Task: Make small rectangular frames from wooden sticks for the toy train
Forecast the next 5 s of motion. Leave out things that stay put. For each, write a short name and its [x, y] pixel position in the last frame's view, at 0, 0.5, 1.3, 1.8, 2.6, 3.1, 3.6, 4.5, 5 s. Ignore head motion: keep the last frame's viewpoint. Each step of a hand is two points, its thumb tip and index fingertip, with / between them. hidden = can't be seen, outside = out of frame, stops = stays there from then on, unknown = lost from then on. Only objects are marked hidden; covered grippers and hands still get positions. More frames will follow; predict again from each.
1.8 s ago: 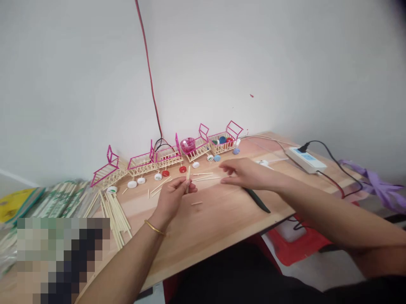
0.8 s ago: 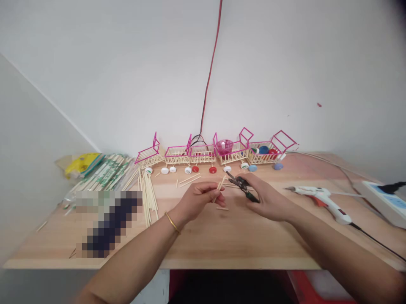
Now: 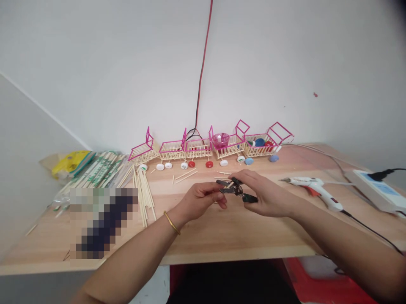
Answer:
green-handled wire cutters: [236, 187] [234, 188] [273, 197] [271, 193] [267, 186] [267, 186] [267, 186] [267, 187] [252, 188]
short wooden stick: [226, 186] [226, 186] [213, 188] [211, 187] [215, 189] [215, 191] [216, 191] [216, 188] [220, 191]
left hand: [225, 195]/[230, 195] [223, 194]/[229, 194] [217, 187]/[217, 184] [215, 185]/[215, 181] [218, 187]/[217, 185] [220, 190]/[218, 188] [220, 189]/[218, 188] [218, 190]/[218, 193] [222, 194]/[223, 196]
right hand: [248, 200]/[229, 180] [240, 197]/[228, 180] [267, 199]/[274, 197] unknown

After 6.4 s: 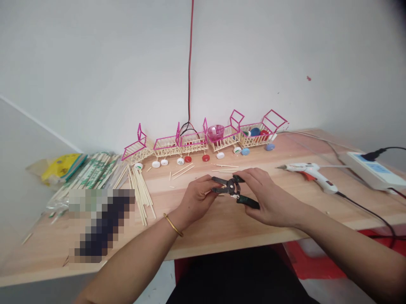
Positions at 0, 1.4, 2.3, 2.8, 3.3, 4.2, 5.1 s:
green-handled wire cutters: [234, 187] hidden [263, 178] stops
short wooden stick: [216, 190] [208, 180] [192, 175] [205, 187] [207, 191] [208, 191] [212, 195]
short wooden stick: hidden [206, 181] [191, 176] [204, 188] [205, 192] [206, 192] [210, 197]
long wooden stick: [234, 172] [234, 172] [234, 172] [234, 172] [232, 178] [230, 189] [224, 195]
left hand: [221, 190]/[228, 189] [210, 176]/[207, 168] [189, 163]/[188, 165] [204, 176]/[205, 178] [204, 179]/[206, 180] [202, 180]/[204, 180] [213, 193]/[210, 193]

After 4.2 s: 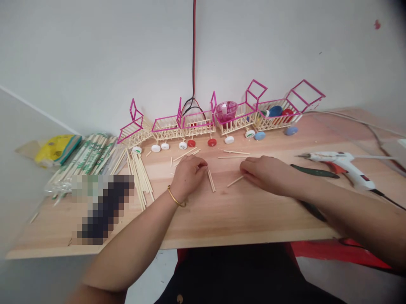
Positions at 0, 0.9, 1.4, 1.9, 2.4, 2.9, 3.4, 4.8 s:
short wooden stick: [210, 181] [215, 187] [214, 187] [214, 188] [208, 186] hidden hidden hidden
long wooden stick: [239, 179] [230, 186] [230, 188] stops
left hand: [206, 167]/[208, 168] [218, 183]/[215, 182] [218, 183]/[214, 183] [217, 184]/[213, 184] [209, 178]/[206, 180] [215, 190]/[218, 191] [218, 190]/[219, 193] [214, 189]/[215, 191]
right hand: [244, 173]/[245, 174] [233, 184]/[233, 185] [232, 186]/[232, 189] [231, 187]/[231, 190] [232, 188]/[232, 190] stops

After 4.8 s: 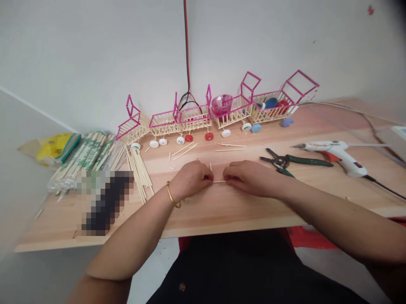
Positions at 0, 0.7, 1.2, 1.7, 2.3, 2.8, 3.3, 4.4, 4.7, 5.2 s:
long wooden stick: [230, 149] [230, 149] [231, 149] [227, 152] [226, 168] stops
left hand: [211, 181]/[212, 183] [205, 174]/[210, 176] [202, 165]/[204, 165] [204, 166]/[206, 167] [207, 170]/[209, 171] [209, 170]/[210, 171] [208, 170]/[210, 171] [209, 169]/[210, 171] [209, 169]/[210, 171] [208, 164]/[207, 167]
right hand: [228, 180]/[229, 184] [242, 160]/[239, 162] [247, 149]/[246, 153] [231, 151]/[232, 153] [230, 166]/[230, 169] [229, 167]/[229, 169] [236, 158]/[232, 161] [234, 166]/[235, 169] [234, 166]/[235, 169] [242, 154]/[242, 159]

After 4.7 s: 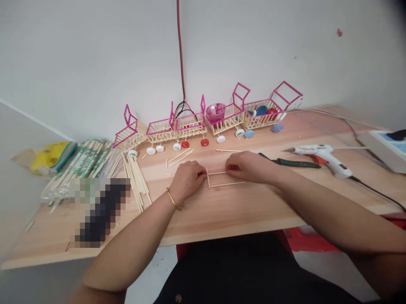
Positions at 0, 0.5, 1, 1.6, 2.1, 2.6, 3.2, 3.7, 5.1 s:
left hand: [206, 175]/[207, 176] [204, 169]/[204, 172] [207, 164]/[195, 178] [203, 161]/[192, 175] [204, 162]/[192, 174] [204, 162]/[192, 174] [200, 159]/[188, 172] [197, 157]/[186, 170] [202, 182]/[204, 185]
right hand: [230, 171]/[230, 174] [236, 160]/[237, 164] [235, 163]/[234, 167] [234, 164]/[235, 168] [234, 164]/[235, 167] [233, 163]/[234, 166] [233, 163]/[233, 166] [233, 163]/[233, 166] [248, 167]/[249, 169]

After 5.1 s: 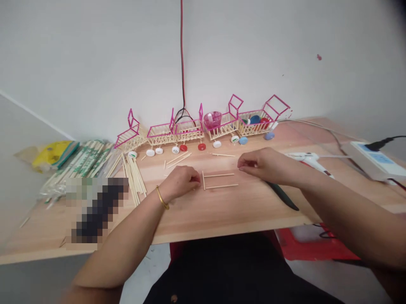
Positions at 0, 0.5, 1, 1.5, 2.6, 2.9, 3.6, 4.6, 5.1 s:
left hand: [198, 183]/[200, 186] [201, 188]/[202, 190] [202, 189]/[202, 190] [203, 189]/[202, 190] [202, 189]/[202, 190] [202, 188]/[202, 190] [202, 189]/[201, 190] [192, 155]/[181, 171] [138, 130]/[143, 151]
right hand: [241, 169]/[242, 172] [240, 185]/[237, 184] [238, 184]/[236, 186] [239, 185]/[237, 188] [239, 187]/[238, 190] [238, 187]/[238, 190] [241, 183]/[239, 185] [261, 167]/[262, 170] [246, 162]/[247, 163]

